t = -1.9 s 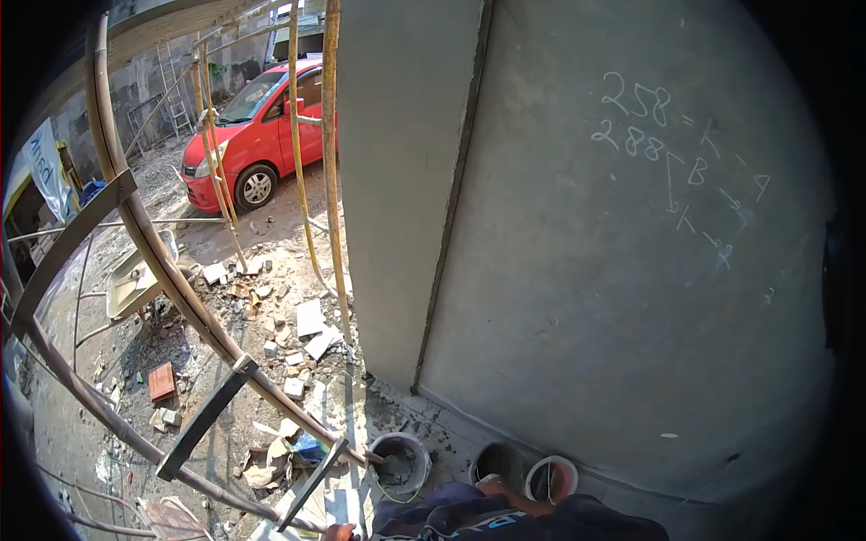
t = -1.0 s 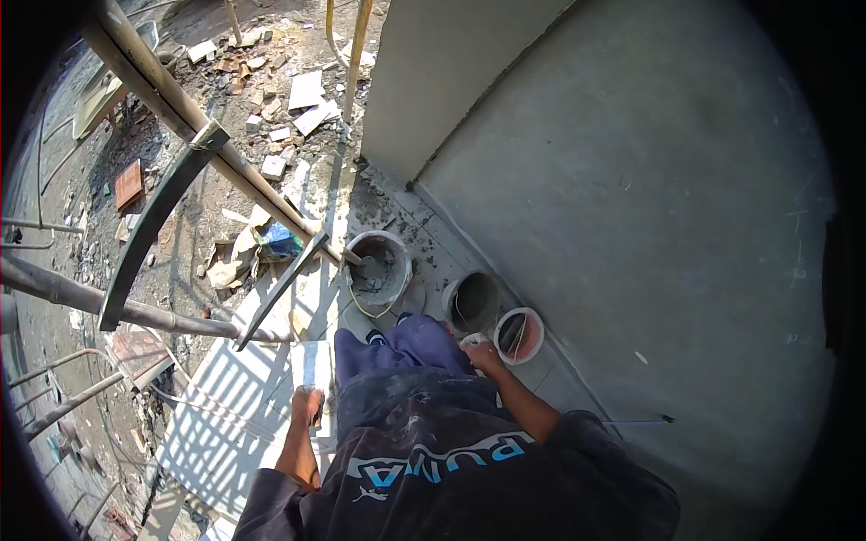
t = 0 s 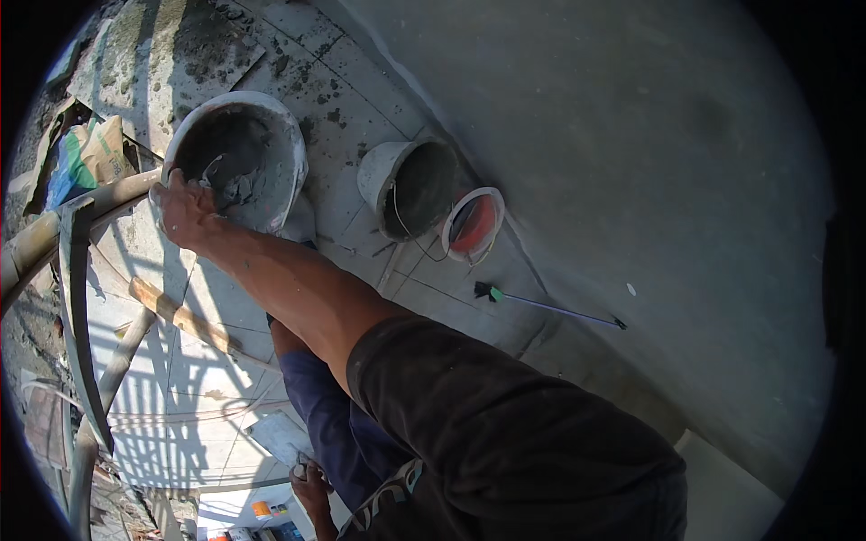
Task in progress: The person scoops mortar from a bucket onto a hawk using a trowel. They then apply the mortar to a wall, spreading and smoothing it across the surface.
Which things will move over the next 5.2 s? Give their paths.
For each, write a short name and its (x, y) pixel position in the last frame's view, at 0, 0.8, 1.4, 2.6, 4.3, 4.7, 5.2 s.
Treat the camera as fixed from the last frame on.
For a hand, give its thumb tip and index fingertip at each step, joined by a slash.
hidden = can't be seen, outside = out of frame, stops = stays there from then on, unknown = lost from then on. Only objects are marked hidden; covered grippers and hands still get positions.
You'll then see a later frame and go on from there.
red bucket with white rim: (474, 225) (477, 223) (483, 257) (300, 313) (416, 322) (416, 300) (352, 296)
rectangular metal plastering float (hawk): (287, 444) (209, 441) (249, 442) (236, 465) (201, 432) (193, 416) (162, 336)
wooden-handled pointed trowel: (216, 183) (216, 183) (216, 183) (216, 183) (216, 183) (216, 183) (231, 198)
left hand: (312, 462)/(309, 467) (229, 465)/(222, 464) (265, 455)/(253, 463) (244, 476)/(244, 474) (212, 451)/(212, 452) (215, 435)/(200, 427) (175, 349)/(165, 339)
right hand: (174, 211)/(165, 192) (474, 273)/(487, 272) (516, 284)/(503, 290) (362, 304)/(352, 285) (431, 329)/(425, 326) (419, 330)/(422, 325) (196, 248)/(212, 213)

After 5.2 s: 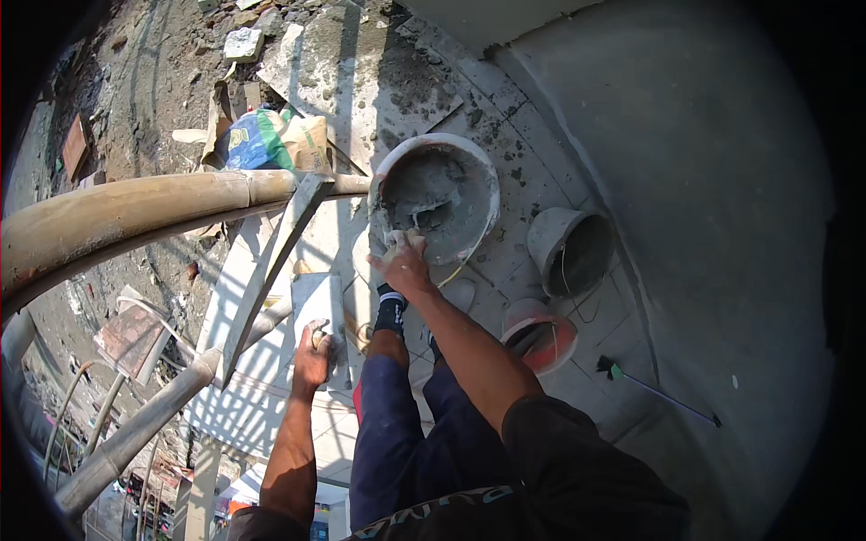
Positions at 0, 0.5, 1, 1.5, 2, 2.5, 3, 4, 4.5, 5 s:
rectangular metal plastering float (hawk): (318, 322) (353, 280) (380, 290) (379, 279) (386, 280) (381, 273) (386, 275) (394, 280) (388, 275) (373, 269)
wooden-handled pointed trowel: (417, 226) (464, 211) (450, 173) (417, 211) (416, 166) (463, 193) (454, 189) (467, 148) (465, 224) (451, 230)
left hand: (327, 336)/(320, 325) (369, 278)/(367, 270) (401, 250)/(380, 247) (407, 253)/(376, 255) (407, 246)/(379, 254) (406, 241)/(376, 251) (407, 251)/(382, 257) (408, 260)/(393, 255) (405, 259)/(395, 260) (399, 263)/(394, 256)
right hand: (374, 259)/(394, 234) (460, 227)/(471, 230) (439, 191)/(439, 207) (439, 238)/(440, 228) (449, 185)/(446, 177) (462, 219)/(466, 218) (482, 228)/(480, 209) (482, 184)/(485, 173) (474, 223)/(470, 236) (457, 241)/(463, 246)

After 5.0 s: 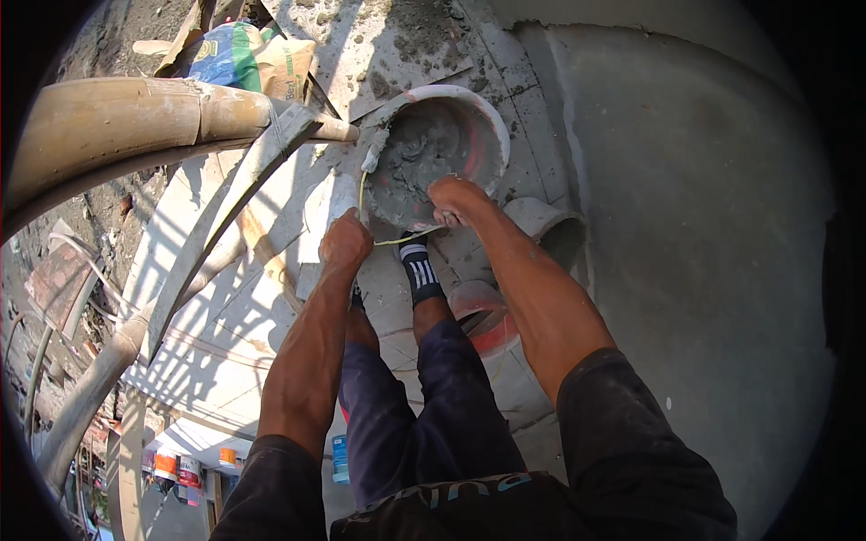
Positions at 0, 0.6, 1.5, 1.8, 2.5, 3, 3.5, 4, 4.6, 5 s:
rectangular metal plastering float (hawk): (330, 226) (317, 214) (322, 211) (315, 206) (316, 208) (318, 214) (316, 219) (316, 221) (314, 221) (298, 214)
wooden-handled pointed trowel: (426, 197) (407, 163) (427, 142) (396, 159) (446, 132) (410, 184) (392, 171) (435, 200) (391, 190) (409, 241)
left hand: (361, 225)/(356, 215) (342, 220)/(337, 214) (341, 212)/(328, 209) (330, 206)/(318, 204) (330, 212)/(322, 200) (336, 212)/(325, 216) (333, 209)/(321, 217) (340, 213)/(326, 222) (341, 215)/(328, 220) (331, 215)/(316, 217)
right hand: (433, 212)/(439, 219) (431, 167)/(419, 168) (409, 184)/(426, 168) (396, 211)/(400, 185) (453, 178)/(459, 164) (443, 227)/(438, 212) (414, 228)/(415, 209) (446, 242)/(452, 240) (420, 206)/(395, 207) (419, 270)/(405, 280)

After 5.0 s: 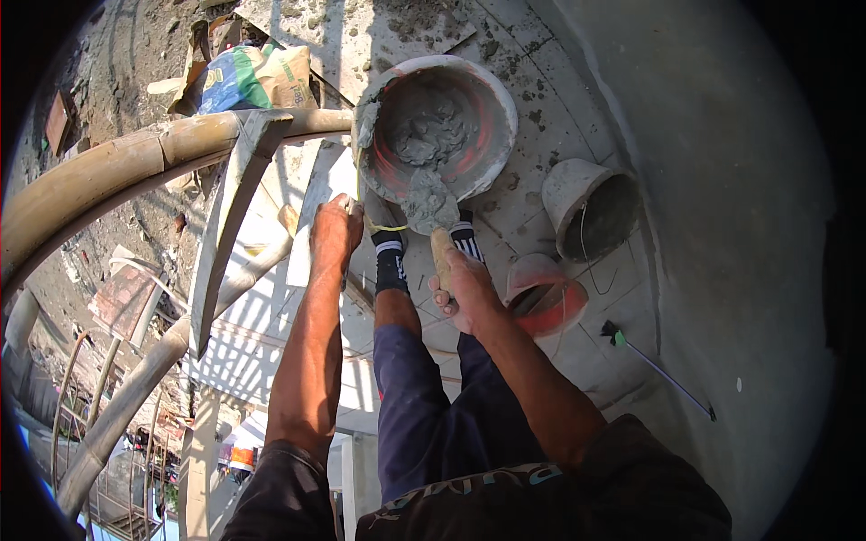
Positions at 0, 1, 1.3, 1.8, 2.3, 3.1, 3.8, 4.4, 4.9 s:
rectangular metal plastering float (hawk): (326, 208) (404, 221) (417, 201) (434, 229) (427, 249) (406, 241) (325, 250) (370, 248) (385, 255)
wooden-handled pointed trowel: (434, 218) (471, 209) (487, 215) (504, 258) (460, 196) (450, 208) (421, 117) (475, 121) (427, 65)
left hand: (358, 204)/(345, 208) (419, 258)/(411, 236) (439, 229)/(431, 211) (387, 203)/(403, 217) (391, 222)/(417, 211) (372, 240)/(388, 232) (342, 239)/(343, 241) (400, 228)/(389, 221) (432, 245)/(415, 225)
right hand: (447, 246)/(437, 258) (488, 255)/(481, 263) (507, 257)/(498, 269) (523, 339)/(541, 307) (487, 280)/(503, 251) (487, 278)/(501, 245) (439, 168)/(447, 138) (535, 184)/(536, 169) (504, 71)/(507, 69)

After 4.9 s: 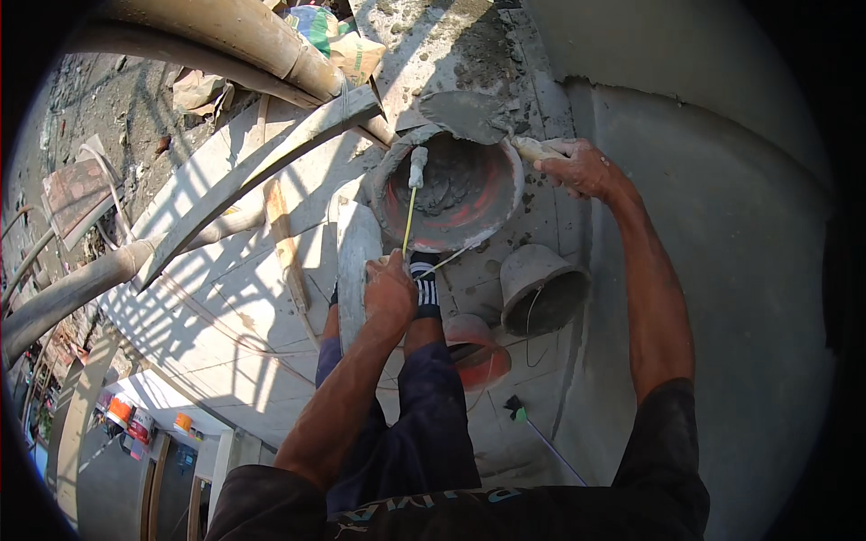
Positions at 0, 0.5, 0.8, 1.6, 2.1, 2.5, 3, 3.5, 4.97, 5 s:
rectangular metal plastering float (hawk): (357, 268) (365, 261) (351, 254) (355, 258) (355, 251) (353, 244) (345, 241) (349, 244) (343, 229) (346, 229)
wooden-handled pointed trowel: (482, 124) (460, 124) (514, 172) (512, 131) (476, 122) (505, 196) (460, 171) (456, 198) (415, 232) (419, 225)
left hand: (404, 275)/(395, 251) (413, 278)/(406, 251) (392, 260)/(388, 239) (400, 270)/(390, 249) (397, 271)/(391, 247) (393, 262)/(381, 236) (381, 254)/(373, 232) (385, 259)/(371, 237) (383, 252)/(369, 239) (386, 251)/(371, 238)
right hand: (540, 161)/(539, 158) (535, 147)/(530, 123) (576, 240)/(577, 214) (563, 178)/(555, 171) (556, 151)/(548, 127) (550, 256)/(554, 223) (465, 205)/(470, 189) (477, 237)/(480, 229) (433, 254)/(426, 264) (435, 246)/(426, 256)

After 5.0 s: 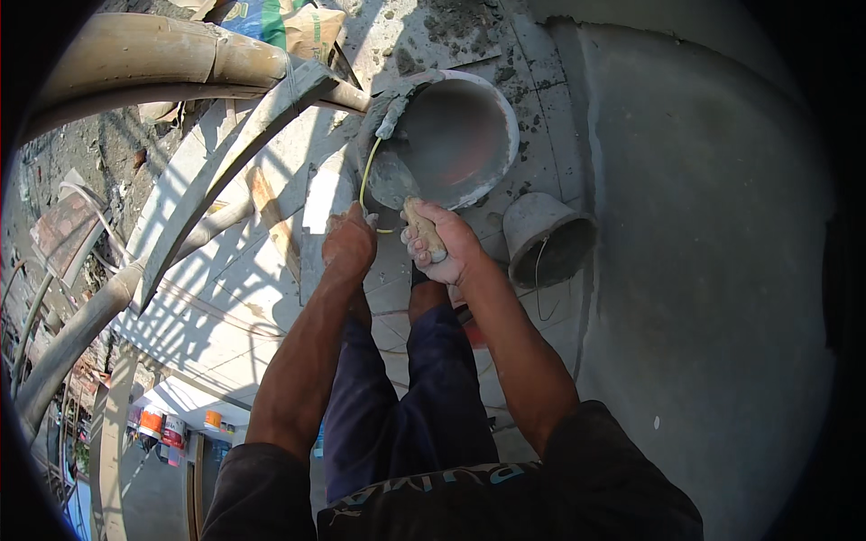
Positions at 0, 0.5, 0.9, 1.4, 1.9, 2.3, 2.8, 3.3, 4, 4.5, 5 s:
white-rimmed mortar bucket with yellow handle: (438, 142) (431, 144) (411, 148) (426, 147) stops
rectangular metal plastering float (hawk): (329, 207) (325, 217) (308, 216) (318, 213) (325, 205) (324, 203) (325, 205) (324, 206) (319, 211) stops
wooden-handled pointed trowel: (402, 192) (458, 140) (397, 160) (461, 139) (424, 158) (416, 156) (447, 146) (410, 163) (417, 150) (416, 157) (444, 146)
left hand: (374, 223)/(357, 212) (370, 224)/(351, 211) (351, 230)/(333, 221) (363, 225)/(342, 216) stops
right hand: (423, 211)/(415, 223) (438, 179)/(444, 173) (376, 185)/(378, 194) (451, 184)/(470, 162) (415, 199)/(417, 194) (424, 199)/(423, 191) (435, 189)/(443, 180) (404, 200)/(406, 200) (407, 199)/(416, 184) (435, 202)/(435, 190) (432, 194)/(440, 180)

